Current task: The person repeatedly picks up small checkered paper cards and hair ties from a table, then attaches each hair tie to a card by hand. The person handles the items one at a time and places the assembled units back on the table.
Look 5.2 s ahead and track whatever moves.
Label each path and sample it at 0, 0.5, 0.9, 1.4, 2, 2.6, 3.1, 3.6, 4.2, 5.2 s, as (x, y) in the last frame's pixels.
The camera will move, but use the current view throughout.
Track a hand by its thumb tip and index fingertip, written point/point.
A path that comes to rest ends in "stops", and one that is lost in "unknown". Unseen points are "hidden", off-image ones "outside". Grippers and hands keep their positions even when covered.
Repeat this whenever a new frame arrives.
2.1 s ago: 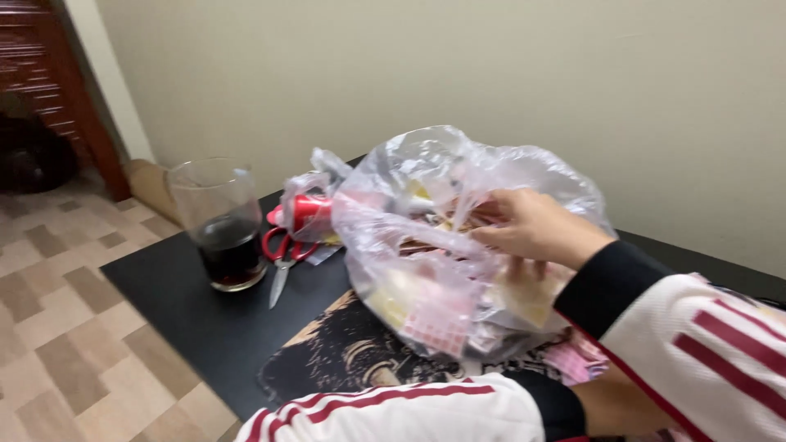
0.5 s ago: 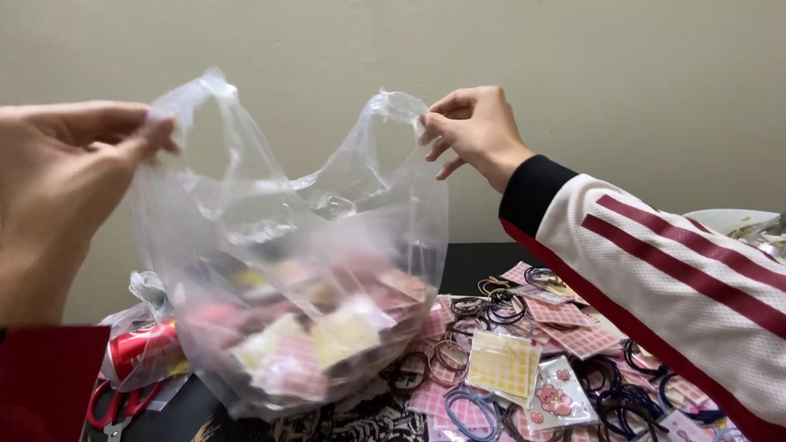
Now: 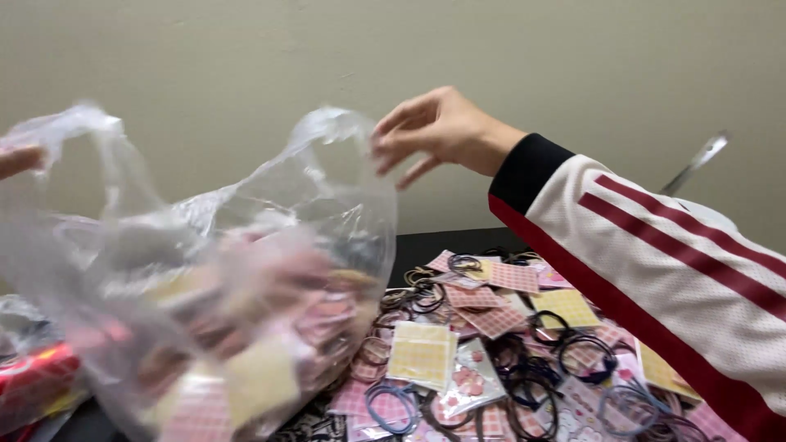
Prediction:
pink checkered card packet: (494, 319) (494, 319) (494, 319) (494, 319) (497, 332) (494, 330) (490, 360) (501, 364) (497, 378) (483, 335)
light blue hair tie: (631, 410) (631, 410) (631, 410) (631, 410) (631, 410) (631, 410) (631, 410) (621, 410) (585, 374) (489, 371)
right hand: (380, 149)/(373, 143) (529, 341)/(521, 328) (506, 361)/(493, 345) (513, 350)/(504, 333) (517, 353)/(508, 335) (513, 362)/(506, 348) (553, 339)/(549, 334) (594, 394)/(600, 384) (590, 352)/(599, 361) (503, 363)/(504, 337)

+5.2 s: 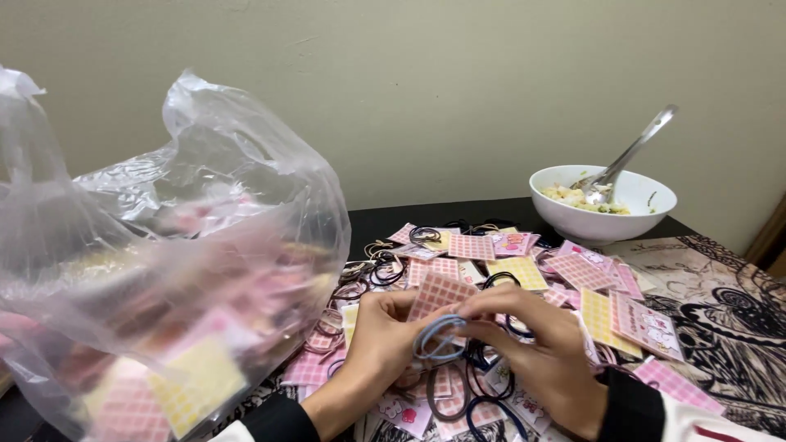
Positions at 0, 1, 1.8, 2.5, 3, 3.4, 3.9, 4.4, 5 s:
pink checkered card packet: (440, 303) (457, 315) (459, 321) (470, 325) (448, 304) (429, 317) (426, 323) (436, 326) (426, 316)
light blue hair tie: (440, 338) (486, 296) (471, 311) (477, 315) (499, 290) (485, 305) (458, 356) (480, 311) (465, 295)
left hand: (460, 309)/(458, 306) (463, 308)/(467, 331) (470, 325)/(478, 320) (472, 318)/(457, 357) (452, 305)/(459, 301) (450, 298)/(456, 297) (460, 316)/(460, 301) (467, 316)/(467, 302) (445, 293)/(450, 292)
right hand: (460, 331)/(462, 305) (474, 289)/(467, 280) (467, 300)/(457, 289) (476, 296)/(466, 299) (496, 282)/(483, 267) (482, 290)/(476, 280) (450, 335)/(439, 322) (468, 299)/(463, 293) (477, 286)/(448, 288)

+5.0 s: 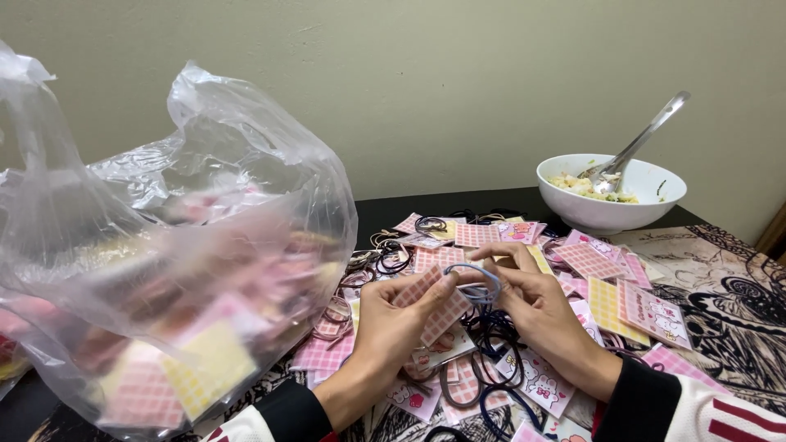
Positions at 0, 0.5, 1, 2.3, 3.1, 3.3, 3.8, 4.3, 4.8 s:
pink checkered card packet: (434, 304) (436, 307) (451, 281) (469, 284) (465, 282) (469, 294) (465, 312) stops
light blue hair tie: (473, 284) (476, 287) (489, 271) hidden hidden hidden hidden hidden hidden
left hand: (453, 281)/(458, 281) (462, 284)/(467, 279) (454, 281)/(460, 280) (464, 288)/(475, 286) (478, 309)/(477, 290) (474, 297)/(479, 292) (465, 289)/(465, 272) (452, 288)/(451, 269) (451, 285)/(454, 268)
right hand: (485, 274)/(455, 277) (463, 306)/(447, 290) (468, 290)/(486, 308) (467, 305)/(456, 296) (497, 275)/(510, 217) (494, 279)/(500, 230) (484, 284)/(483, 246) (502, 260)/(488, 273) (508, 252)/(481, 272)

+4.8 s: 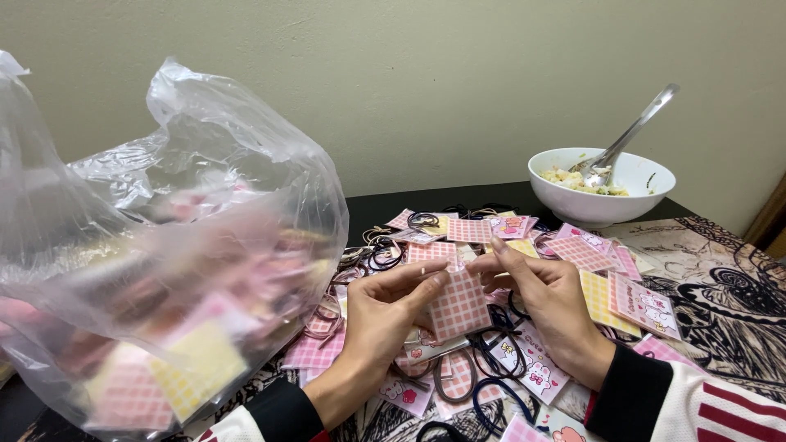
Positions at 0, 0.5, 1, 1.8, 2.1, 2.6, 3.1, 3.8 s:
pink checkered card packet: (457, 304) (461, 304) (467, 311) (463, 290) stops
left hand: (442, 279)/(445, 263) (445, 285)/(450, 268) (455, 291)/(457, 276) (417, 255)/(433, 279) (429, 268)/(436, 277) (435, 271)/(437, 274) stops
right hand: (498, 246)/(472, 266) (499, 245)/(475, 272) (493, 251)/(478, 275) (496, 261)/(482, 257) (495, 256)/(473, 264) (489, 261)/(471, 264) stops

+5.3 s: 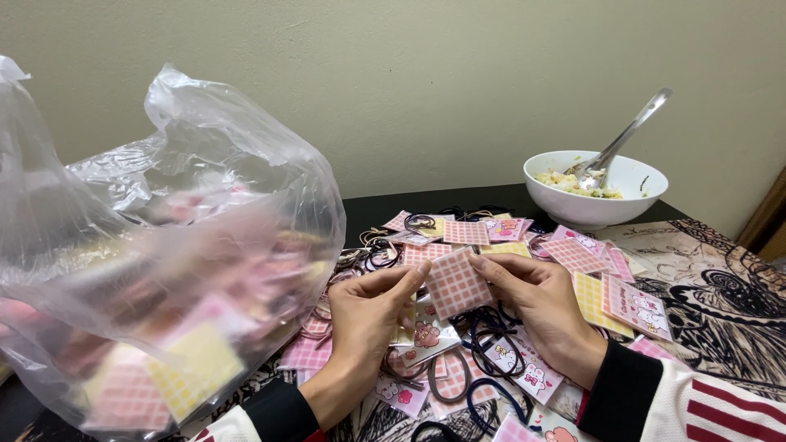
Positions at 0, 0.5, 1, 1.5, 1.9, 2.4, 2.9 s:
pink checkered card packet: (457, 282) (458, 281) (456, 281) (440, 299) (444, 294) (441, 289) (438, 284)
left hand: (422, 270)/(422, 268) (429, 276)/(423, 269) (422, 266)/(417, 248) (445, 280)/(447, 289) (426, 270)/(438, 293) (414, 264)/(440, 272) (408, 262)/(428, 272)
right hand: (481, 266)/(471, 256) (482, 263)/(473, 255) (482, 265)/(472, 256) (466, 277)/(455, 274) (468, 273)/(459, 269) (468, 273)/(459, 269) (482, 257)/(466, 246)

